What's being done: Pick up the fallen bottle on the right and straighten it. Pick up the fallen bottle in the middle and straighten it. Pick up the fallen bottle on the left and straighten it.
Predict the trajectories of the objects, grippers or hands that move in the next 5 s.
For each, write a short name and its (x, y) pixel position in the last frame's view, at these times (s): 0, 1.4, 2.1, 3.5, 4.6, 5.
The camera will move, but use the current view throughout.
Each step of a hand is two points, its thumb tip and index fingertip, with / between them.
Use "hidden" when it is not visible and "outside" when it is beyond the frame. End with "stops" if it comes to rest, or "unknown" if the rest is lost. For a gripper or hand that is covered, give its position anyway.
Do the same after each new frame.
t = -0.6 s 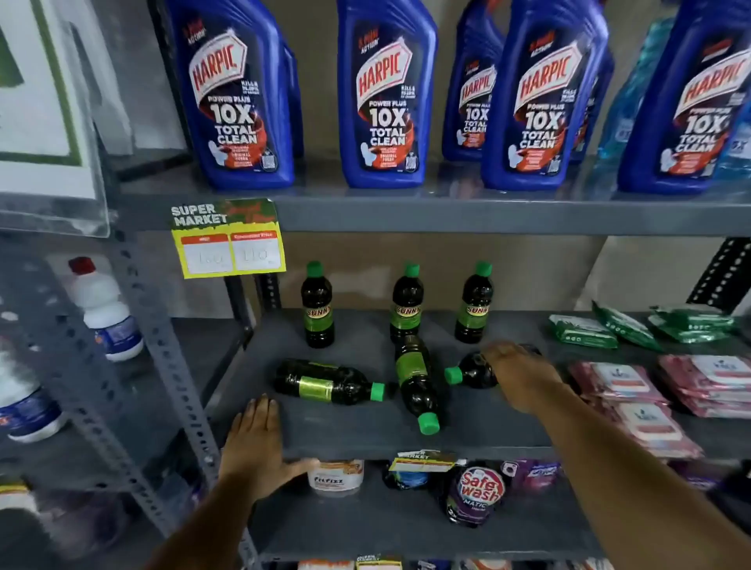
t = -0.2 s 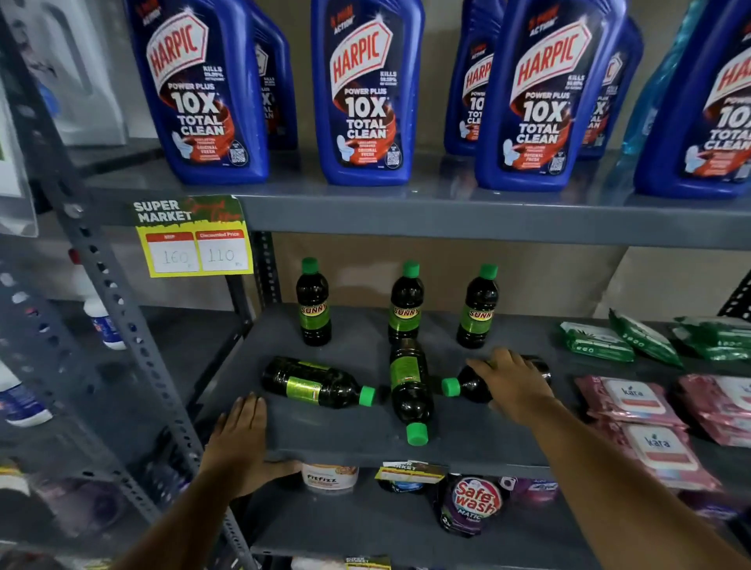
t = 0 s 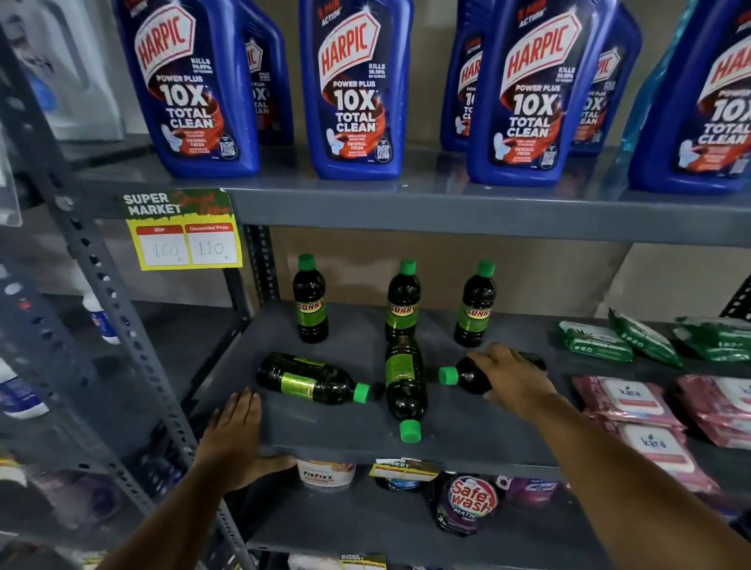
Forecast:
dark bottle with green cap and label: (490, 373) (486, 348) stops
dark bottle with green cap and label: (405, 385) (403, 385) (404, 385) (404, 384) (413, 346) (411, 344)
right hand: (489, 396)/(472, 350) (419, 402)/(399, 377) (467, 351)/(510, 322) (433, 428)/(394, 413) (395, 352)/(424, 319) (377, 375)/(395, 336)

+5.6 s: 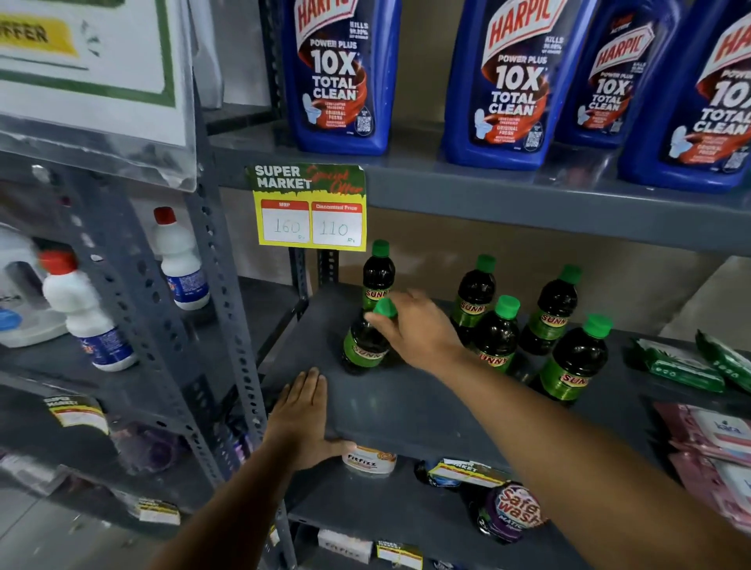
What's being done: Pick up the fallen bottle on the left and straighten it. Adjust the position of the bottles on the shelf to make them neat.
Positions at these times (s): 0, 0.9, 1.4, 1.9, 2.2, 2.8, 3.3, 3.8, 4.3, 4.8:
dark bottle with green cap and label: (574, 362) (574, 362) (574, 362) (574, 362) (574, 362) (572, 364) (578, 387) (588, 406) stops
dark bottle with green cap and label: (493, 343) (493, 343) (493, 343) (492, 352) (480, 384) stops
dark bottle with green cap and label: (370, 336) (361, 339) (346, 370) stops
right hand: (370, 312)/(389, 306) (348, 356)/(361, 324) (344, 389)/(379, 331) (470, 369)/(504, 346) (457, 408)/(483, 381) (540, 379)/(622, 366) (552, 404)/(584, 386) (548, 422)/(594, 403) (468, 443)/(523, 386) (444, 428)/(489, 382)

